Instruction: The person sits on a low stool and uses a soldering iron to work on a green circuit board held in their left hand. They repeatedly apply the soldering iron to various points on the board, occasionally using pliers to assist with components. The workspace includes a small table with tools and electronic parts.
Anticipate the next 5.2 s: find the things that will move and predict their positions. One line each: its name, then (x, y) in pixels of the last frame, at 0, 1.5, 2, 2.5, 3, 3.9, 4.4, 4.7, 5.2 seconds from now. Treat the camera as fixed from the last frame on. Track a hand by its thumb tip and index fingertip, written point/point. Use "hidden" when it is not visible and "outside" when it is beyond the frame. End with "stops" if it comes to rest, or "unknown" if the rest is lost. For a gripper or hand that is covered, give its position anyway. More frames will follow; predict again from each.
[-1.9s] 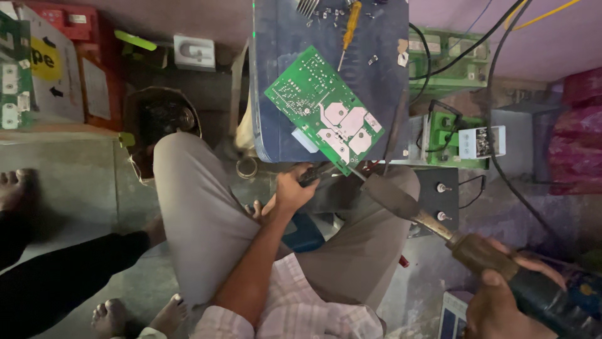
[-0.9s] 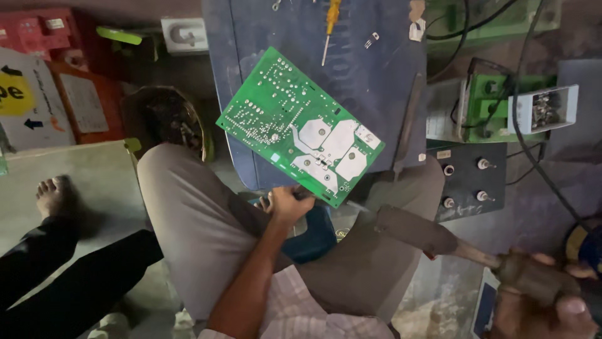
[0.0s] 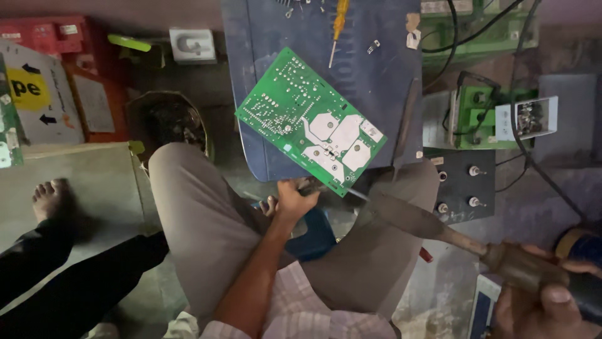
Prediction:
large soldering iron: (480, 250) (483, 249) (487, 247) (489, 244) (489, 250) (488, 250) (487, 251) (484, 250) (498, 256)
green circuit board with white pads: (311, 121) (314, 116) (318, 115) stops
left hand: (318, 188)/(312, 181) (316, 185)/(312, 171) (318, 184)/(311, 169) (320, 182)/(312, 170) (320, 183)/(311, 171) (322, 184)/(314, 170) stops
right hand: (566, 273)/(537, 257) (566, 262)/(531, 257) (565, 261)/(533, 257) (560, 268)/(531, 254) (565, 267)/(528, 253) (565, 274)/(541, 260) (575, 266)/(541, 256) (566, 283)/(554, 258) (568, 296)/(573, 272)

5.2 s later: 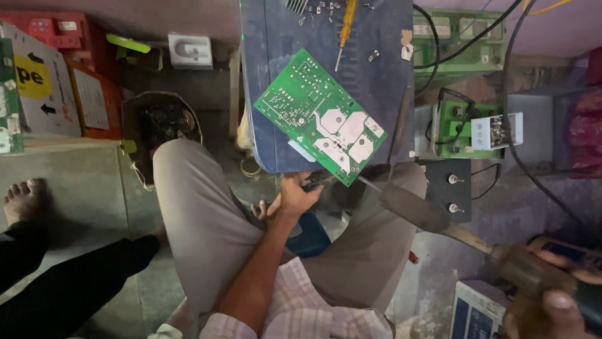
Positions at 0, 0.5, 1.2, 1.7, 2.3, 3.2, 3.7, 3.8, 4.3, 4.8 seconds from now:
large soldering iron: (485, 248) (476, 247) (475, 249) (475, 248) (473, 249) (468, 248) (455, 236) (460, 239) (469, 248) (464, 247)
right hand: (548, 280)/(550, 259) (543, 280)/(558, 265) (541, 274)/(544, 271) (530, 284)/(558, 284) (535, 284)/(556, 281) (537, 269)/(518, 258) (498, 247)/(484, 238) (503, 245)/(489, 236) (515, 248)/(493, 237) (511, 250)/(487, 231)

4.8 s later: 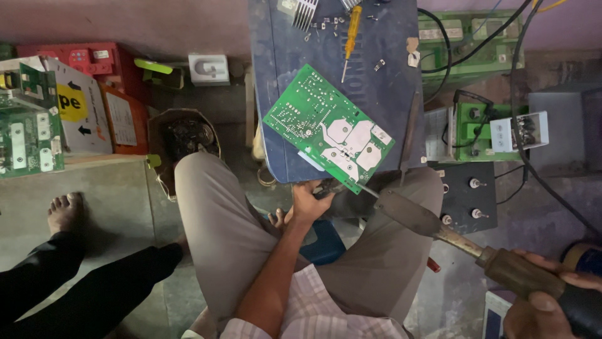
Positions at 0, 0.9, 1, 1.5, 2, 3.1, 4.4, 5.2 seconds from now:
large soldering iron: (480, 253) (472, 263) (474, 264) (465, 266) (472, 266) (489, 262) (463, 265) (476, 240)
left hand: (334, 188)/(328, 179) (333, 189)/(328, 176) (334, 189)/(329, 176) (331, 191)/(326, 179) (331, 192)/(325, 181) (331, 190)/(324, 180) (329, 193)/(323, 186) (331, 190)/(316, 177)
right hand: (531, 256)/(505, 236) (537, 308)/(545, 280) (540, 314)/(543, 288) (494, 308)/(527, 289) (503, 305)/(545, 295) (539, 299)/(569, 282) (519, 285)/(511, 270) (531, 261)/(514, 255)

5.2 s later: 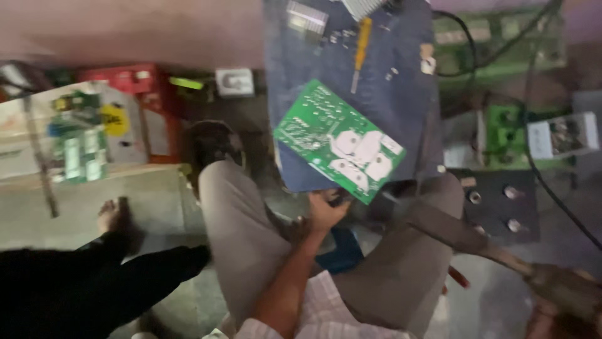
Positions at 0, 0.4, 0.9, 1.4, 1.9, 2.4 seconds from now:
large soldering iron: (503, 258) (513, 268) (490, 292) (486, 300) (524, 317) (541, 300)
green circuit board with white pads: (339, 141) (340, 160) stops
dark-handled pliers: (339, 197) (360, 195) (353, 193) (346, 189) (347, 189) (350, 204)
left hand: (349, 200)/(334, 186) (363, 201)/(358, 189) (354, 199)/(349, 187) (349, 196)/(339, 182) (349, 198)/(340, 185) (359, 207)/(349, 195)
right hand: (565, 283)/(546, 277) (540, 268)/(518, 256) (528, 278)/(501, 256) (531, 307)/(502, 281) outside outside

